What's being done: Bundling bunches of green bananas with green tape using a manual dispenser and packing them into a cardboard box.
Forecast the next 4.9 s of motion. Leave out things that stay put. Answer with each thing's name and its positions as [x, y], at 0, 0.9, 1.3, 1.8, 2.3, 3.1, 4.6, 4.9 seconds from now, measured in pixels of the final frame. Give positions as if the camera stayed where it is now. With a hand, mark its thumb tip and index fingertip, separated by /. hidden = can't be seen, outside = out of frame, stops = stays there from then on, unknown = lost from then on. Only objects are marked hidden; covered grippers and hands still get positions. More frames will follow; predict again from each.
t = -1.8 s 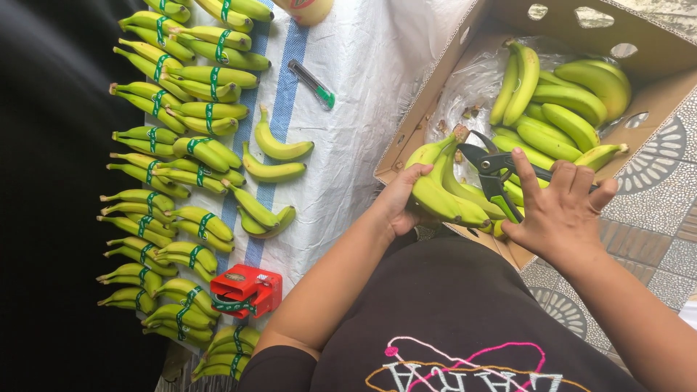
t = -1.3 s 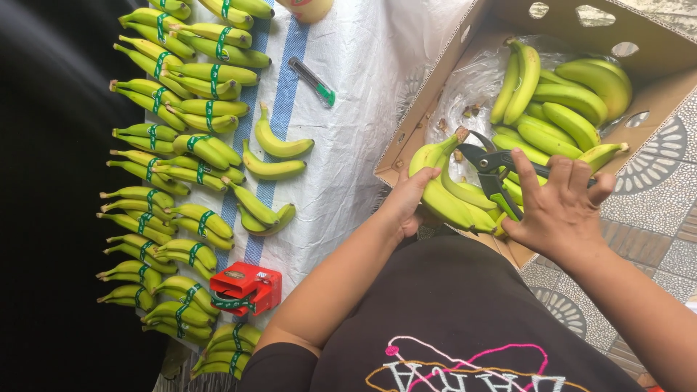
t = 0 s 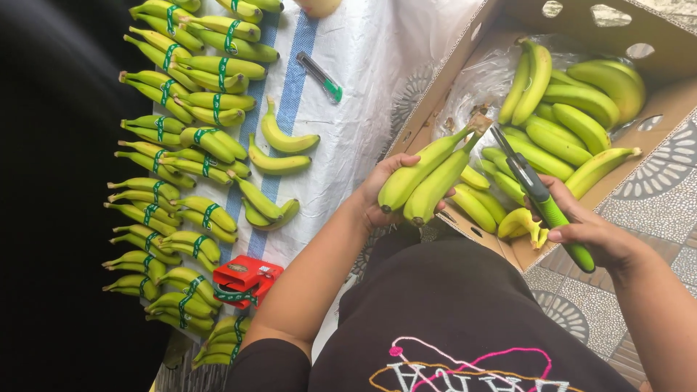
small bunch of green bananas: [427, 176] [424, 191] [425, 192] [397, 191] [310, 250] [267, 312] [279, 303] [279, 304]
green and black pruning shears: [534, 187] [527, 201] [513, 204] [524, 197] [364, 165] [209, 258] stops
left hand: [418, 162]/[453, 174] [422, 175]/[448, 182] [424, 177]/[443, 197] [370, 163]/[444, 160] [287, 253]/[309, 233] [250, 340]/[252, 328] [287, 316]/[270, 312] [285, 318]/[268, 315]
right hand: [555, 236]/[524, 183] [559, 245]/[521, 195] [524, 247]/[515, 203] [548, 244]/[515, 212] [392, 188]/[393, 138] [283, 294]/[255, 263] [297, 340]/[312, 331] [329, 346]/[343, 342]

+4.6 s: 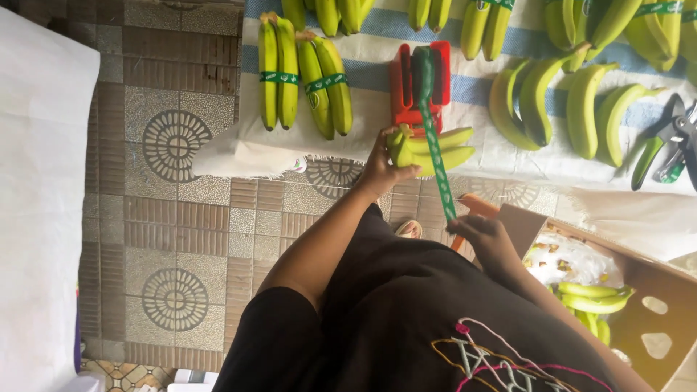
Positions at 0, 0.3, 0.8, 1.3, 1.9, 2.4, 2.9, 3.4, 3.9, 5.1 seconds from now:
small bunch of green bananas: [429, 152] [431, 154] [444, 172] [436, 174] [432, 178] [420, 186] [413, 182] [415, 194] [444, 193] [435, 131]
strip of green printed tape: [438, 163] [438, 179] [430, 151] [431, 159] [428, 161] [424, 169] [420, 168] [418, 177] [448, 162] hidden
left hand: [419, 170]/[398, 133] [420, 170]/[396, 134] [433, 175]/[408, 150] [423, 178]/[403, 155] [414, 182]/[398, 162] [411, 190]/[394, 166] [407, 182]/[392, 164] [408, 201]/[392, 172] [439, 218]/[444, 174] [441, 112]/[434, 97]
right hand: [449, 220]/[447, 226] [452, 257]/[452, 266] [425, 196]/[429, 197] [438, 156]/[416, 172] [494, 143]/[439, 162] [415, 137]/[421, 137] [412, 138]/[416, 135] [414, 154]/[416, 154] [446, 153]/[446, 152] [467, 142]/[449, 136]

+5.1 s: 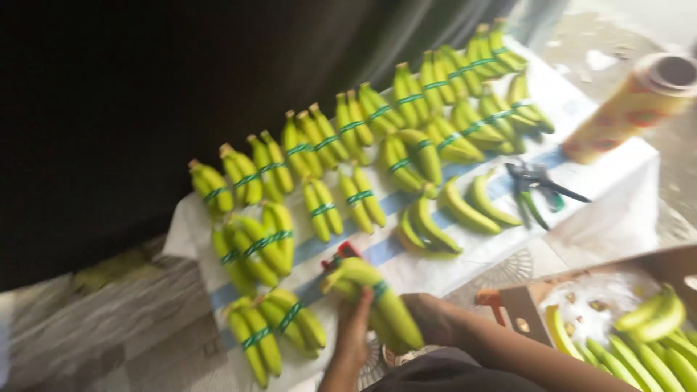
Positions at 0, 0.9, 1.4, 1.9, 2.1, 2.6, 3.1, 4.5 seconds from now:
small bunch of green bananas: [377, 298] [298, 220] [298, 226] stops
green and black pruning shears: [530, 185] [530, 185] [530, 185] [530, 185] [530, 185] [530, 185] [530, 185] [617, 298]
pair of green bananas: [445, 216] [445, 216] [449, 220] [460, 209] [436, 215] [420, 240] [408, 268] [583, 220]
left hand: [367, 289]/[360, 278] [294, 218]/[273, 197] [438, 217]/[419, 220] [454, 196]/[431, 192] [436, 187]/[414, 198] [417, 222]/[405, 230] [414, 257]/[399, 252] [611, 228]/[564, 204]
right hand: [398, 295]/[386, 298] [490, 250]/[490, 242] [470, 237]/[483, 224] [471, 219]/[470, 210] [446, 228]/[448, 214] [422, 286]/[418, 234] [431, 302]/[406, 261] [661, 324]/[619, 303]

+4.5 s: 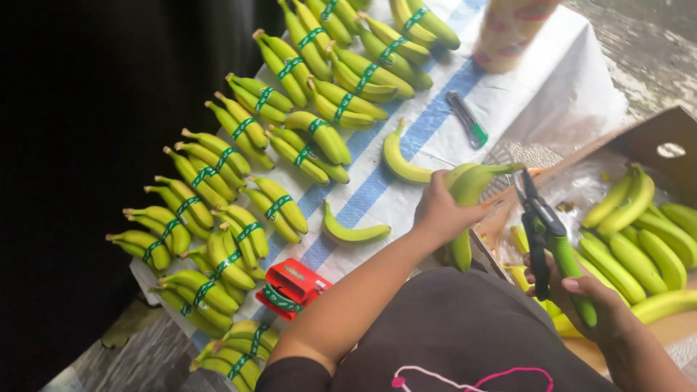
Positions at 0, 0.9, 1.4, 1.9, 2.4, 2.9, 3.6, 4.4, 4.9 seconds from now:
green and black pruning shears: [549, 237] [625, 284] [515, 194] [452, 148] stops
pair of green bananas: [464, 201] [568, 219] [442, 209] [331, 272] [281, 302] [276, 326] [277, 352] [319, 378] [333, 355]
left hand: [488, 210]/[451, 176] [564, 247]/[562, 194] [448, 213]/[448, 196] [325, 274]/[319, 238] [240, 319]/[237, 284] [252, 334]/[239, 293] [246, 376]/[236, 344] outside/[297, 366] [330, 369]/[310, 349]
right hand: [569, 286]/[536, 261] [629, 336]/[611, 302] [502, 228]/[533, 195] [391, 196]/[399, 156] [340, 304]/[325, 280] [324, 327]/[310, 311] [327, 328]/[307, 320] [345, 353]/[321, 353] [304, 315]/[316, 299]

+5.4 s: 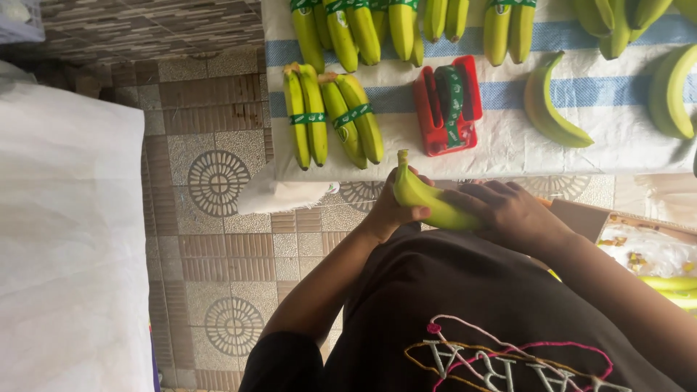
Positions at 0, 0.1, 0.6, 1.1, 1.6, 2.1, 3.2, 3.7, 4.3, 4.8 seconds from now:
pair of green bananas: [436, 205] [439, 206] [442, 210] [452, 185] [468, 170] [475, 180] [466, 182] [472, 184] [466, 210] [463, 207]
strip of green printed tape: hidden hidden hidden [451, 121] [487, 184] [482, 189] [455, 166] [462, 167] [459, 180] [459, 184]
left hand: [428, 215]/[414, 173] [432, 219]/[411, 169] [438, 220]/[419, 181] [451, 201]/[425, 164] [457, 184]/[434, 155] [466, 193]/[433, 161] [465, 197]/[432, 165] [464, 192]/[435, 166] [458, 213]/[432, 189] [456, 214]/[431, 190]
right hand: [474, 227]/[441, 190] [478, 231]/[445, 193] [482, 233]/[451, 199] [449, 125]/[456, 127] [519, 250]/[513, 263] [509, 259]/[504, 268] [469, 173]/[452, 178] [532, 145]/[466, 145] [459, 146]/[460, 152] [449, 150]/[455, 147]

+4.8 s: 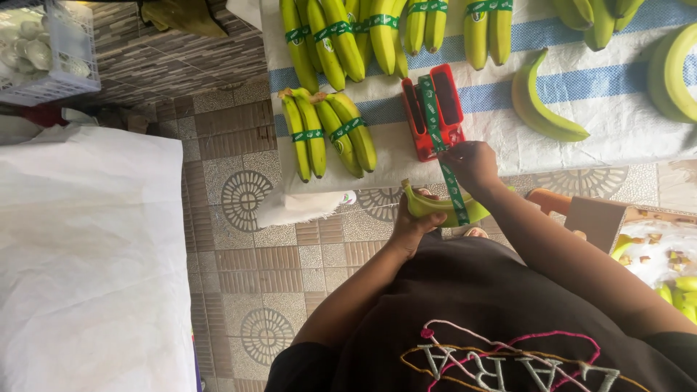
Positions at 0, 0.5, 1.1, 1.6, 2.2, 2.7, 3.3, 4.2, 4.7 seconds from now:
pair of green bananas: [453, 209] [470, 218] [486, 227] [509, 222] [497, 142] outside outside outside outside
single green banana: hidden hidden hidden hidden hidden hidden hidden [496, 133] [533, 190]
strip of green printed tape: [453, 187] [472, 202] [486, 204] hidden hidden hidden hidden hidden hidden
left hand: [445, 215]/[422, 194] [461, 248]/[434, 199] [475, 255]/[476, 211] [491, 234]/[543, 183] [489, 142]/[494, 144] outside outside [526, 125]/[511, 121] [546, 159]/[559, 165]
right hand: [439, 155]/[447, 151] [461, 166]/[462, 171] [486, 180]/[472, 167] [490, 191]/[470, 191] [491, 173]/[463, 179] [650, 283]/[648, 277] [591, 207]/[608, 194] [506, 190]/[505, 158] outside

